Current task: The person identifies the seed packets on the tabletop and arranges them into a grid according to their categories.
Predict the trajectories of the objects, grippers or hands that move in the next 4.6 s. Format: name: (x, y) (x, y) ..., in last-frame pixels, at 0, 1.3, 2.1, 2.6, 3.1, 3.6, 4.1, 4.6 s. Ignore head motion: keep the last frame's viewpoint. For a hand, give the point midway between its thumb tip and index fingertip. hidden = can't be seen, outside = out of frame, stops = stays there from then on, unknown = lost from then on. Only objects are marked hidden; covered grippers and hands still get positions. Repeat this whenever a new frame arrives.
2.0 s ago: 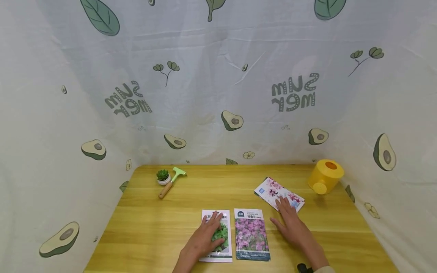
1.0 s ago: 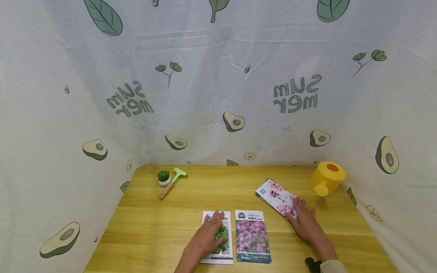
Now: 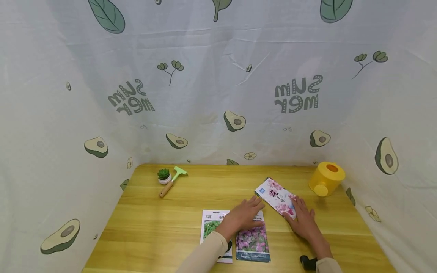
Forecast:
pink blossom seed packet: (279, 197) (279, 197) (278, 198) (276, 199) (273, 197) (271, 195) (267, 193) (263, 190)
left hand: (274, 216) (284, 216) (282, 216) (281, 213) (276, 212) (271, 208) (269, 206) (266, 202)

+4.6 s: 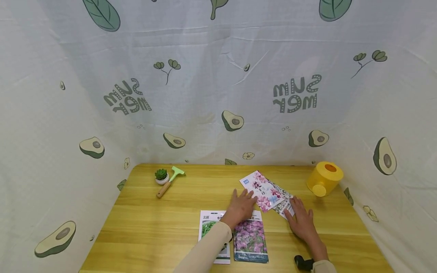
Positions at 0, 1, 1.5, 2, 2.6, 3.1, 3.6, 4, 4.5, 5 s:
pink blossom seed packet: (261, 190) (254, 188) (250, 188) (247, 189) (243, 189) (237, 189) (232, 188) (230, 188) (227, 189) (224, 189)
left hand: (265, 202) (258, 199) (253, 198) (249, 196) (244, 195) (239, 196) (233, 196) (231, 194) (228, 195) (224, 195)

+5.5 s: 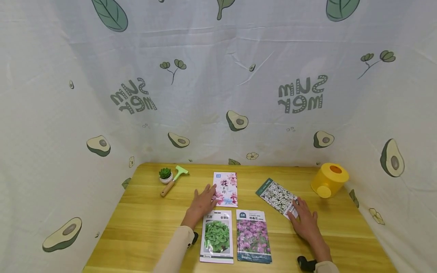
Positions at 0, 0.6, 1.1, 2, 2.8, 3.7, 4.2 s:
right hand: (300, 209) (300, 210) (300, 209) (300, 209) (300, 209) (292, 204) (293, 202)

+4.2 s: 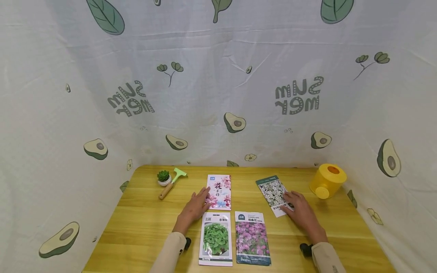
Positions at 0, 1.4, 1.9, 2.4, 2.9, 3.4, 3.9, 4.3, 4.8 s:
white flower seed packet with green header: (275, 195) (272, 192) (272, 192) (270, 190) (268, 189) (264, 188) (260, 189) (258, 189) (254, 189)
right hand: (291, 203) (283, 198) (283, 197) (281, 196) (279, 195) (276, 194) (272, 194) (269, 194) (265, 195)

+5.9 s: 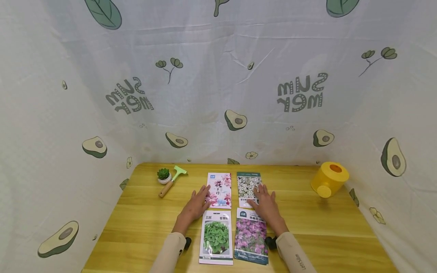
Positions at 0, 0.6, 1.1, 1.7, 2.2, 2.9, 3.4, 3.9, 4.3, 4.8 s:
left hand: (217, 195) (217, 196) (217, 195) (217, 195) (216, 199) (230, 231) (234, 238) (235, 239) (236, 238) (235, 233)

